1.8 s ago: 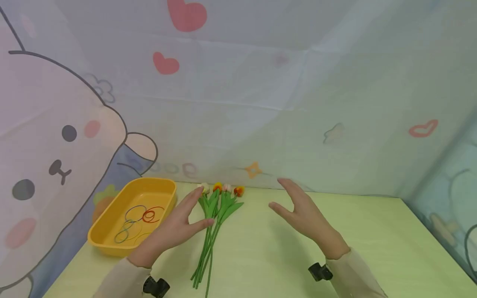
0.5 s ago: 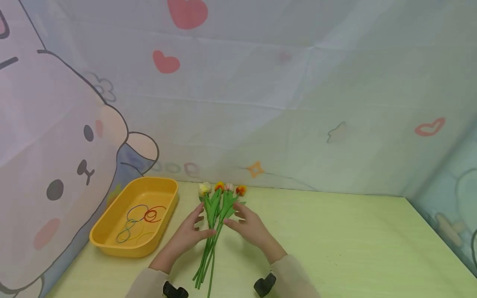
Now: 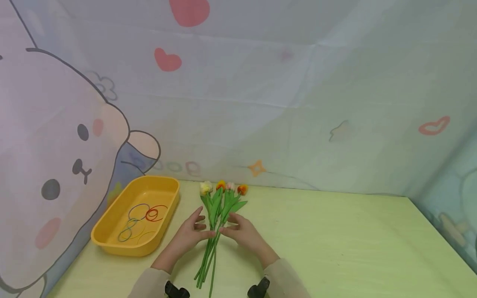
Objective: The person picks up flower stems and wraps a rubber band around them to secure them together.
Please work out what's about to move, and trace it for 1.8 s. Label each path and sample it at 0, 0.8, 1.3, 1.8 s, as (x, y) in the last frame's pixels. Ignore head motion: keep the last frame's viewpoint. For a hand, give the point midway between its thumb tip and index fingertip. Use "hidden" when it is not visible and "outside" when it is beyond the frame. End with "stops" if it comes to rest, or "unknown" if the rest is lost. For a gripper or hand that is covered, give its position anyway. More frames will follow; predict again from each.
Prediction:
left hand: (209, 214) (214, 222) (218, 226) (219, 227)
right hand: (225, 215) (220, 222) (220, 224) (219, 226)

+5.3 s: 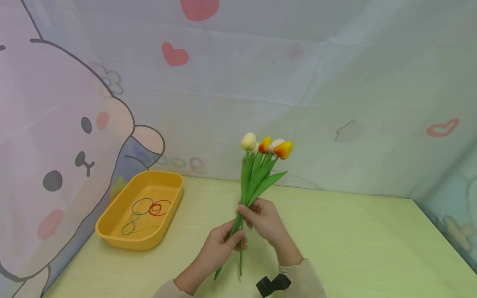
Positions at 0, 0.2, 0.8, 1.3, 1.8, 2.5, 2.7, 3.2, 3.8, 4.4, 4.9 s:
bunch of artificial tulips: (246, 199) (251, 198) (256, 199) (254, 200) (247, 197) (257, 208) (259, 207) (265, 201) stops
left hand: (244, 223) (244, 219) (246, 228) (244, 236) (243, 231) (239, 243) (234, 235) (187, 199) (165, 205) (162, 216) (160, 220)
right hand: (236, 206) (240, 202) (245, 202) (244, 205) (237, 208) (241, 215) (242, 213) (248, 207) stops

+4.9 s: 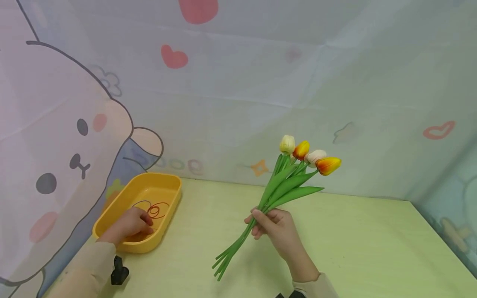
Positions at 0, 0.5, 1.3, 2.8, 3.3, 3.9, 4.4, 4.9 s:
bunch of artificial tulips: (265, 205) (265, 204) (268, 204) (285, 195) (290, 194) (292, 195) (285, 197) (264, 207)
yellow rubber band: hidden (149, 232) (148, 222) (210, 236) (221, 257) (242, 256) (252, 255) (243, 239)
left hand: (157, 224) (155, 226) (155, 208) (209, 222) (224, 237) (242, 241) (251, 239) (243, 220)
right hand: (248, 211) (248, 210) (251, 208) (267, 199) (271, 197) (274, 197) (268, 200) (248, 213)

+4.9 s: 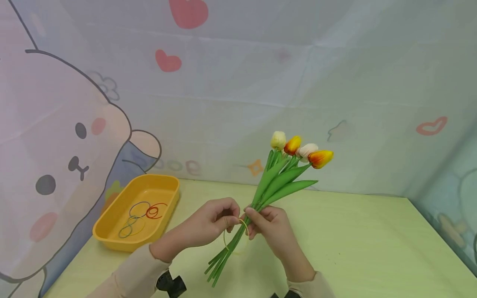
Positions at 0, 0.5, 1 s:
bunch of artificial tulips: (258, 204) (241, 214) (237, 216)
yellow rubber band: (236, 235) (222, 223) (214, 218)
left hand: (236, 217) (224, 202) (210, 195)
right hand: (242, 211) (227, 220) (224, 222)

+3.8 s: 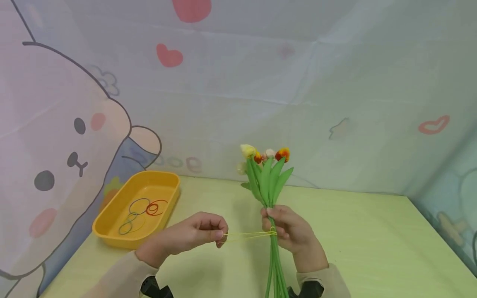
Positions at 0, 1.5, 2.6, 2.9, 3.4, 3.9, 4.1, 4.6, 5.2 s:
bunch of artificial tulips: (270, 207) (266, 198) (290, 192) (291, 191) (275, 195) (270, 203) (269, 203) (272, 201) (274, 200)
yellow rubber band: (252, 235) (246, 224) (256, 210) (258, 207) (262, 232) (264, 239) (262, 236) (262, 232) (263, 230)
left hand: (224, 232) (229, 210) (251, 220) (254, 223) (244, 242) (242, 257) (240, 260) (239, 262) (240, 255)
right hand: (263, 210) (251, 209) (270, 192) (263, 195) (261, 204) (262, 201) (261, 199) (266, 195) (266, 194)

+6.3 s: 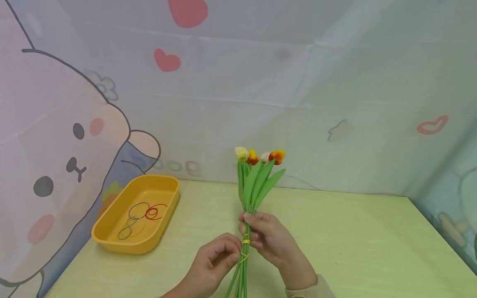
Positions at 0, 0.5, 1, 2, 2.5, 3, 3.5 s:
bunch of artificial tulips: (249, 215) (250, 218) (272, 215) (259, 225) (245, 226) (244, 230) (247, 233)
yellow rubber band: (245, 248) (248, 251) (270, 246) (258, 249) (243, 247) (243, 251) (246, 254)
left hand: (239, 250) (235, 261) (202, 245) (144, 232) (148, 232) (149, 235) (150, 238)
right hand: (240, 214) (239, 220) (260, 217) (252, 226) (242, 229) (238, 232) (244, 235)

